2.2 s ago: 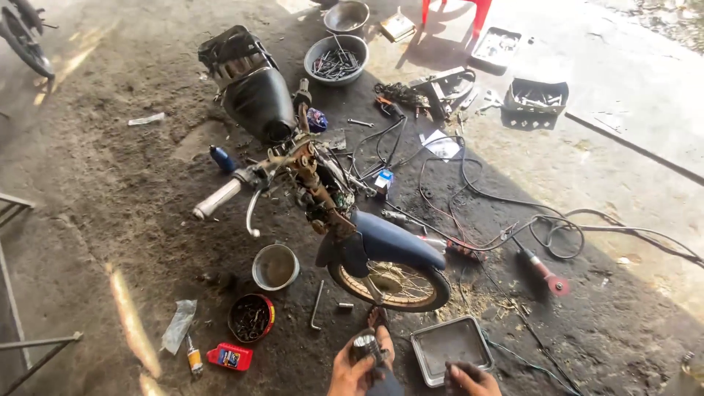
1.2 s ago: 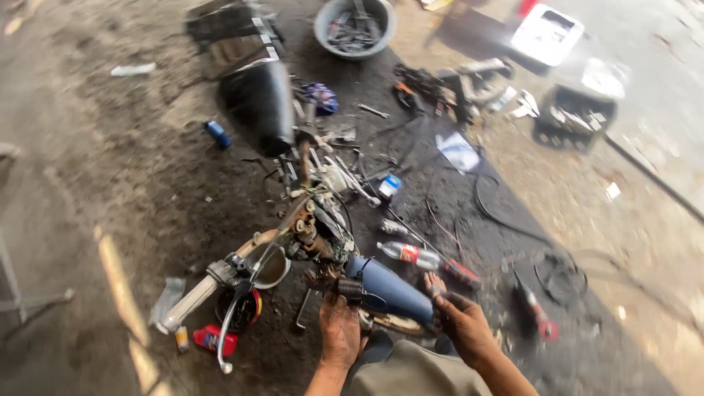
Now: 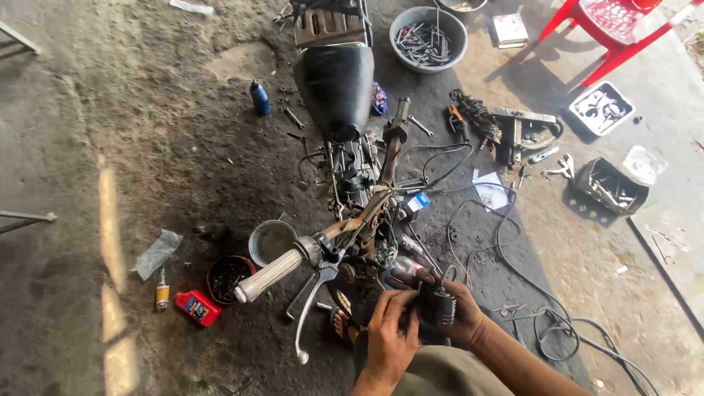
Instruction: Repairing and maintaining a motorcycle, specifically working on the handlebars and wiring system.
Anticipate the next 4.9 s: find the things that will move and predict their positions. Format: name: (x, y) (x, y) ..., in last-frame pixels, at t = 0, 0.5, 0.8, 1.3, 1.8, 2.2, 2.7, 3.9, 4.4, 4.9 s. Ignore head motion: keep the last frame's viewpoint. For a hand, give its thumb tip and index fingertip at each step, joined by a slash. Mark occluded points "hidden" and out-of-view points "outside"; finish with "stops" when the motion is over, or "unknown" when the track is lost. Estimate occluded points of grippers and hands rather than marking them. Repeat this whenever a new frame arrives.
black ribbed cylindrical lamp with wire: (439, 307) (458, 266) (449, 263) (431, 262) (416, 240) (414, 238) (413, 241) (409, 236) stops
left hand: (418, 307)/(418, 294) (434, 263)/(427, 247) (432, 254)/(424, 243) (419, 254)/(414, 253) (391, 246)/(386, 245) (396, 241)/(387, 240) (396, 239)/(390, 238) (392, 244)/(394, 240) (394, 242)/(394, 232) (392, 245)/(394, 239)
right hand: (443, 277)/(428, 280) (445, 240)/(440, 247) (435, 234)/(431, 241) (425, 232)/(415, 237) (420, 218)/(413, 223) (421, 217)/(412, 218) (420, 218)/(411, 221) (416, 214)/(407, 219) (414, 209)/(408, 213) (412, 209)/(403, 213)

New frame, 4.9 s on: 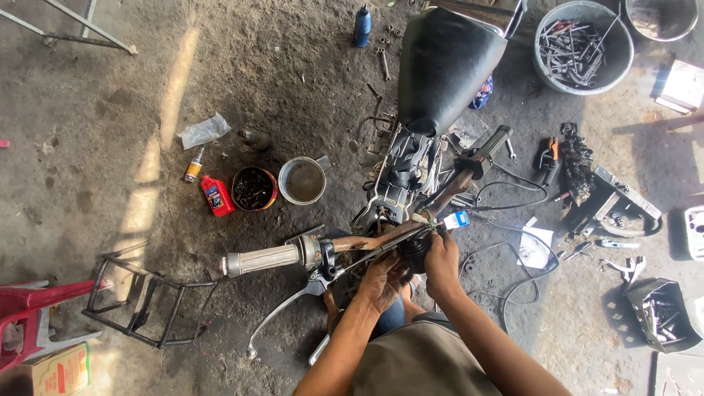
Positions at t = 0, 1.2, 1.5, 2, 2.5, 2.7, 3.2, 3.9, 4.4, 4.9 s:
black ribbed cylindrical lamp with wire: (415, 253) (423, 255) (424, 261) (425, 270) (434, 264) (427, 272) (417, 277) (420, 280) (416, 283) (415, 284)
left hand: (393, 254)/(399, 247) (402, 253)/(397, 240) (405, 255)/(400, 246) (412, 255)/(409, 246) (422, 249)/(412, 243) (406, 262)/(400, 259) (401, 263)/(411, 267) (402, 270)/(403, 267) (400, 274)/(401, 269) (395, 275)/(396, 269)
right hand: (434, 232)/(423, 229) (443, 240)/(436, 239) (445, 252)/(444, 247) (442, 266)/(436, 260) (451, 261)/(443, 255) (451, 263)/(444, 258) (421, 256)/(419, 260) (422, 261)/(416, 257) (422, 265)/(415, 261) (418, 265)/(412, 263)

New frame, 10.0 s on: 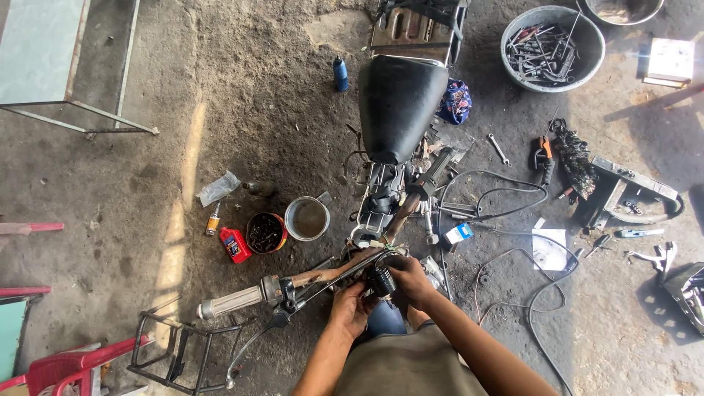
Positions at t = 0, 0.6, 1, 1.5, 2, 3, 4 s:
black ribbed cylindrical lamp with wire: (380, 280) (379, 280) (379, 279) (383, 279) (383, 278) (362, 293) (348, 253)
left hand: (361, 281)/(365, 275) (362, 280)/(366, 274) (362, 281)/(366, 274) (364, 279)/(367, 273) (364, 278)/(367, 273) (339, 295)/(343, 289) (325, 240)/(312, 215)
right hand: (383, 267)/(377, 267) (382, 269)/(375, 267) (384, 269)/(376, 267) (386, 267)/(378, 262) (385, 267)/(378, 265) (394, 281)/(388, 279) (483, 358)/(481, 358)

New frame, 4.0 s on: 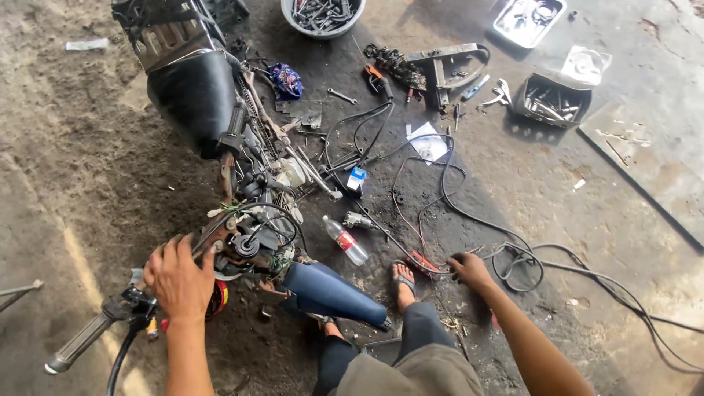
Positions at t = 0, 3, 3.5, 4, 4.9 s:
long T-handle socket wrench: (334, 1) (334, 1) outside (330, 5) (329, 65)
right hand: (446, 259)/(447, 262) (360, 43)/(359, 34) (336, 87)/(341, 89) (347, 86)/(350, 86) (367, 45)/(357, 54)

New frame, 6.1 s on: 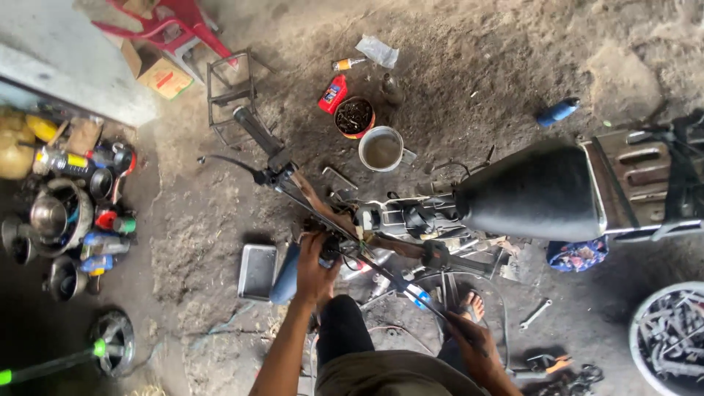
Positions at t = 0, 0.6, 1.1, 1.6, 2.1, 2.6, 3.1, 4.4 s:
long T-handle socket wrench: (409, 293) (386, 286) stops
right hand: (451, 327)/(447, 315) (417, 324)/(413, 319) (417, 317)/(416, 307) (426, 293)/(434, 301) (434, 310)/(434, 301) (431, 302)/(425, 309) (434, 315)/(433, 298) (430, 294)/(425, 312)

